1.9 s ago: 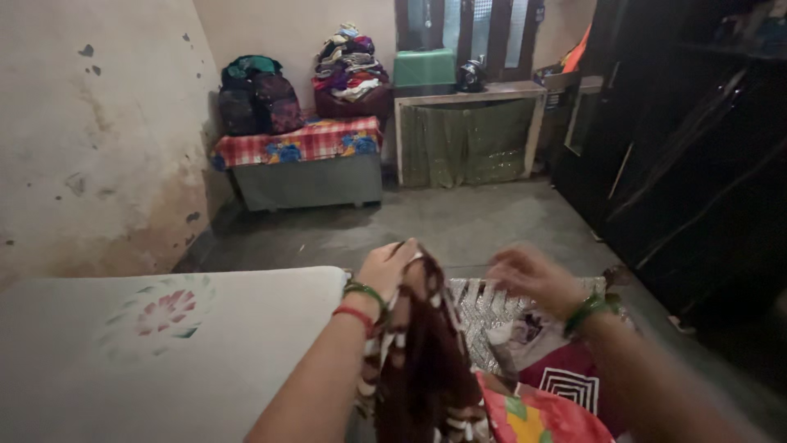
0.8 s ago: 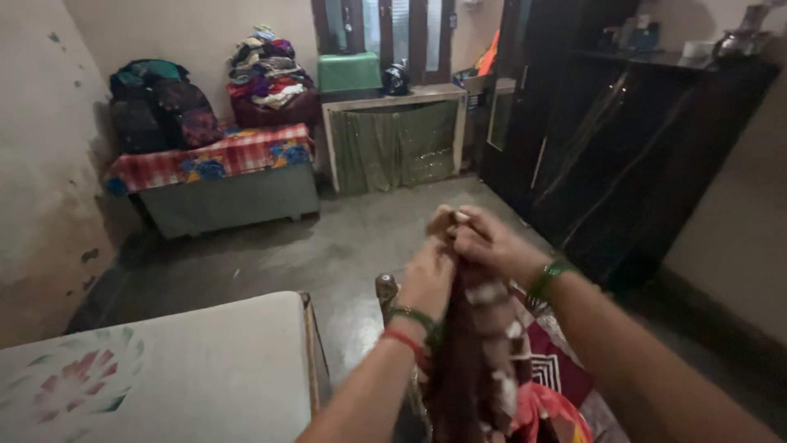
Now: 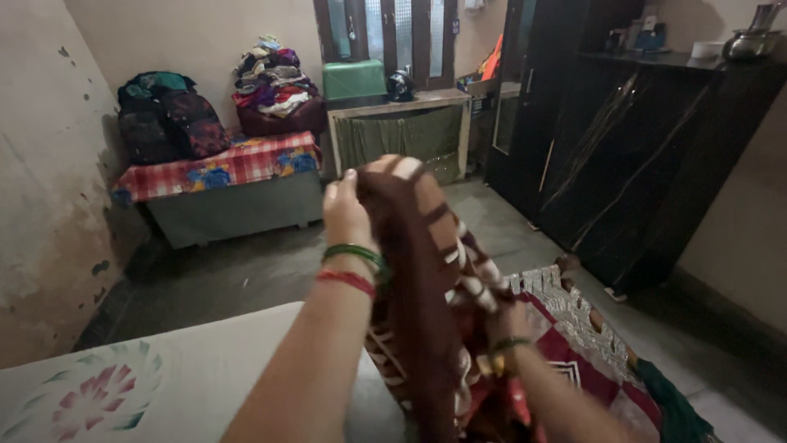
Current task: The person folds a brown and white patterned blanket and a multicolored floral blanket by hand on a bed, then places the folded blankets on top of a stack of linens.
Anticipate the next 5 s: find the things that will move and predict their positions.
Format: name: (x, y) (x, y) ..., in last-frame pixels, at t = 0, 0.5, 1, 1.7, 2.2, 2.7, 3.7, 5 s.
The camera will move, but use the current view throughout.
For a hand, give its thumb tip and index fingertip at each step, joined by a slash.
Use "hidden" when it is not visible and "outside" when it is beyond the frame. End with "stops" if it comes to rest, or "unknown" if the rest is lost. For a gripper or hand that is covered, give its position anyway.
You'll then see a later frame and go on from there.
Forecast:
brown patterned blanket with floral print: (424, 308) (475, 360) (450, 335) (472, 312) (468, 291) (437, 300) (476, 335) (442, 280)
left hand: (346, 176)/(362, 177) (464, 244)/(464, 232) (340, 205)/(348, 203) (413, 216)/(423, 202) (429, 163)/(432, 146) (263, 127)/(265, 117) (465, 238)/(449, 223) (420, 196)/(433, 195)
right hand: (494, 310)/(494, 301) (480, 250)/(484, 237) (542, 307)/(534, 301) (522, 201)/(508, 203) (561, 263)/(559, 249) (571, 182)/(550, 187) (484, 264)/(472, 229) (483, 247)/(473, 242)

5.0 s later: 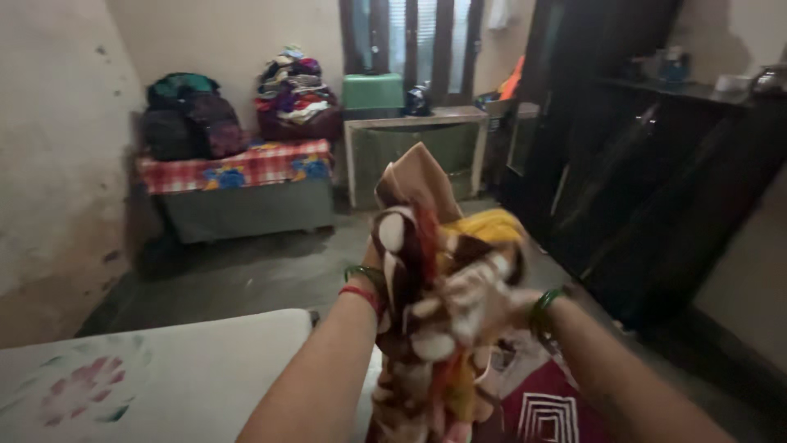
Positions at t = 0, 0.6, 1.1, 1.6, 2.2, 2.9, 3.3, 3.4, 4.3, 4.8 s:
brown patterned blanket with floral print: (440, 289) (305, 242) outside outside outside outside outside outside outside outside
left hand: (420, 207)/(432, 206) (171, 65)/(168, 61) outside outside outside unknown
right hand: (481, 258)/(471, 253) (347, 142)/(338, 149) (147, 418)/(136, 378) outside outside outside outside outside outside outside

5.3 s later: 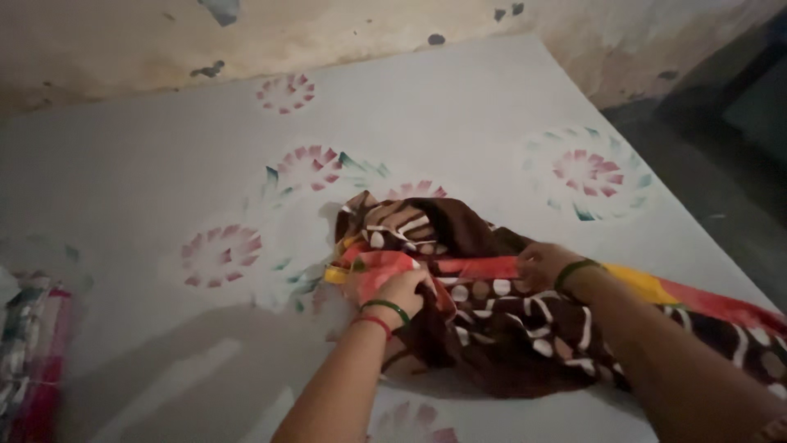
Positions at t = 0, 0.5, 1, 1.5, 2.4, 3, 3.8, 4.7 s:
brown patterned blanket with floral print: (498, 308) (459, 299) (439, 283) (485, 321) (574, 363) (588, 381) (567, 343) (540, 310)
left hand: (419, 296)/(432, 286) (401, 270)/(410, 263) (387, 261)/(402, 265) (448, 305)/(458, 305) (581, 280)/(561, 256) (542, 268)/(519, 246) (548, 203)/(523, 168) (447, 63)/(410, 20)
right hand: (516, 270)/(517, 267) (472, 244)/(486, 249) (434, 269)/(426, 270) (472, 271)/(479, 269) (584, 242)/(568, 218) (605, 277)/(584, 247) (601, 277)/(582, 264) (582, 309)/(595, 289)

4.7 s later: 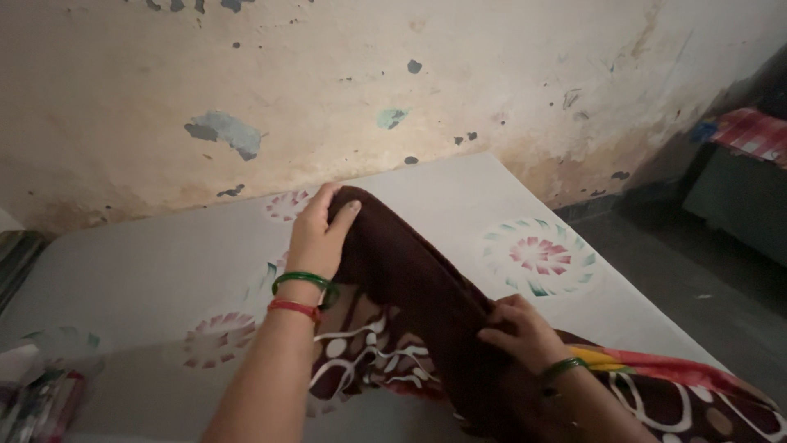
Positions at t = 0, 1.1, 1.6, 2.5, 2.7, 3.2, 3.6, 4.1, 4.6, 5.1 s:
brown patterned blanket with floral print: (437, 326) (465, 344) (462, 344) (472, 312) (466, 268) (393, 219) (415, 321) (436, 341) (424, 316) (410, 296)
left hand: (358, 203)/(345, 185) (435, 260)/(429, 251) (422, 236)/(414, 229) (385, 190)/(377, 186) (331, 127)/(323, 126) (229, 51)/(218, 51) (380, 213)/(374, 173) (414, 232)/(410, 225) (361, 162)/(365, 168) (352, 135)/(363, 143)
right hand: (484, 335)/(495, 323) (505, 309)/(505, 293) (532, 340)/(549, 328) (592, 269)/(594, 266) (627, 148)/(626, 141) (540, 123)/(546, 114) (446, 214)/(453, 212) (464, 252)/(471, 268) (465, 298)/(474, 291) (424, 318)/(434, 310)

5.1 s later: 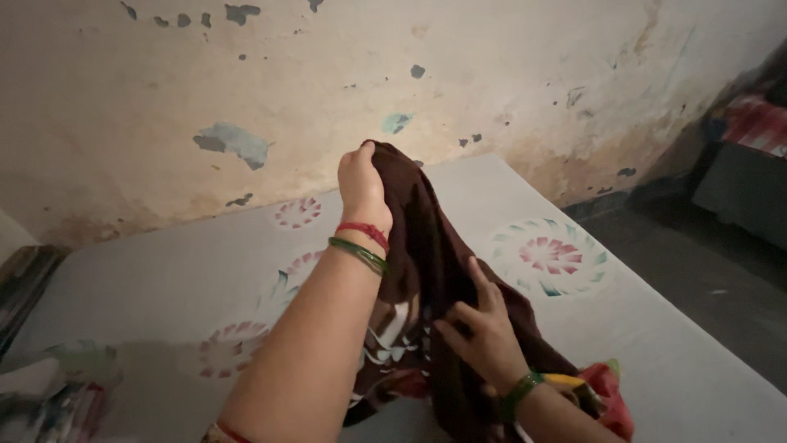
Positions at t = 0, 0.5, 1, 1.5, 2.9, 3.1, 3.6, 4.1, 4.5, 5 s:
brown patterned blanket with floral print: (430, 302) (430, 305) (443, 308) (452, 306) (433, 329) (424, 320) (420, 308) (391, 268) (388, 294) (398, 330)
left hand: (367, 143)/(378, 150) (373, 141)/(379, 151) (398, 140)/(401, 150) (428, 162)/(429, 171) (448, 212)/(444, 208) (426, 178)/(421, 177) (418, 148)/(410, 152) (291, 101)/(283, 101) (365, 168)/(362, 161) (423, 237)/(419, 230)
right hand: (446, 323)/(456, 314) (442, 296)/(454, 290) (463, 286)/(472, 268) (482, 275)/(497, 258) (447, 246)/(454, 233) (422, 260)/(422, 244) (448, 202)/(461, 192) (550, 223)/(547, 217) (550, 243)/(545, 241) (441, 264)/(429, 250)

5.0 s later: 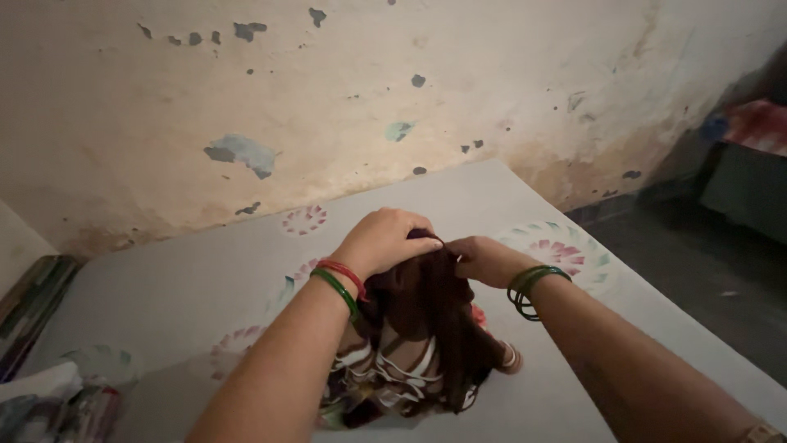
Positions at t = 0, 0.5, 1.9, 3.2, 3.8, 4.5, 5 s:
brown patterned blanket with floral print: (412, 338) (424, 326) (417, 273) (387, 182) (422, 274) (352, 156) (396, 207)
left hand: (436, 246)/(432, 239) (437, 219)/(425, 214) (313, 127)/(305, 132) (229, 34)/(211, 44) (319, 202)/(308, 199) outside (369, 144)/(352, 140)
right hand: (454, 272)/(441, 258) (518, 229)/(525, 219) (538, 203)/(541, 197) (556, 45)/(555, 31) (552, 201)/(555, 188) (488, 20)/(480, 20) (552, 71)/(555, 60)

